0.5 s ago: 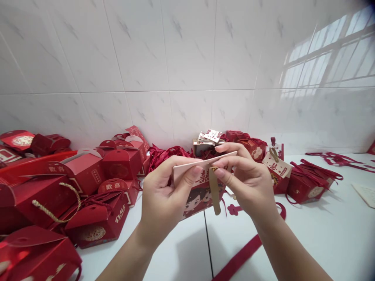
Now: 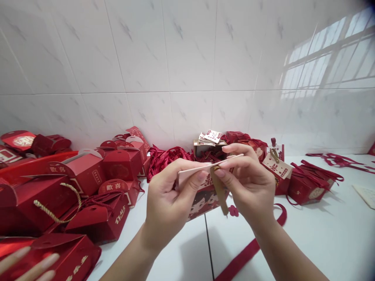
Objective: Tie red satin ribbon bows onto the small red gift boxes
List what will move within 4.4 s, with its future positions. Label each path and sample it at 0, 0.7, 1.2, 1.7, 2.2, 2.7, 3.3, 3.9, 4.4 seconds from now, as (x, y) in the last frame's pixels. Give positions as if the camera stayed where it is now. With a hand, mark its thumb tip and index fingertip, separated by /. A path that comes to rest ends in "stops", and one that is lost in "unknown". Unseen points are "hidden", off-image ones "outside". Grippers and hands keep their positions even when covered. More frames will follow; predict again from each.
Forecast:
red and cream gift box with cartoon couple: (206, 187) (223, 178) (218, 187) (213, 196) (208, 211) (214, 207) (228, 176) (211, 190) (213, 193)
gold handle strap: (220, 190) (202, 168) (176, 161) (188, 217) (187, 245) (196, 238) (192, 170) (188, 162) (188, 182)
left hand: (203, 173)/(209, 170) (202, 168)/(195, 163) (161, 150)/(152, 139) (193, 186)/(207, 185) (204, 208)/(213, 213) (210, 184)/(210, 183) (174, 171)/(165, 202) (191, 170)/(196, 160) (189, 182)/(206, 182)
right hand: (218, 169)/(224, 165) (227, 160)/(241, 157) (219, 179)/(229, 170) (215, 199)/(221, 199) (218, 216)/(227, 214) (231, 214)/(248, 208) (232, 164)/(234, 163) (210, 186)/(212, 187) (211, 188)/(216, 187)

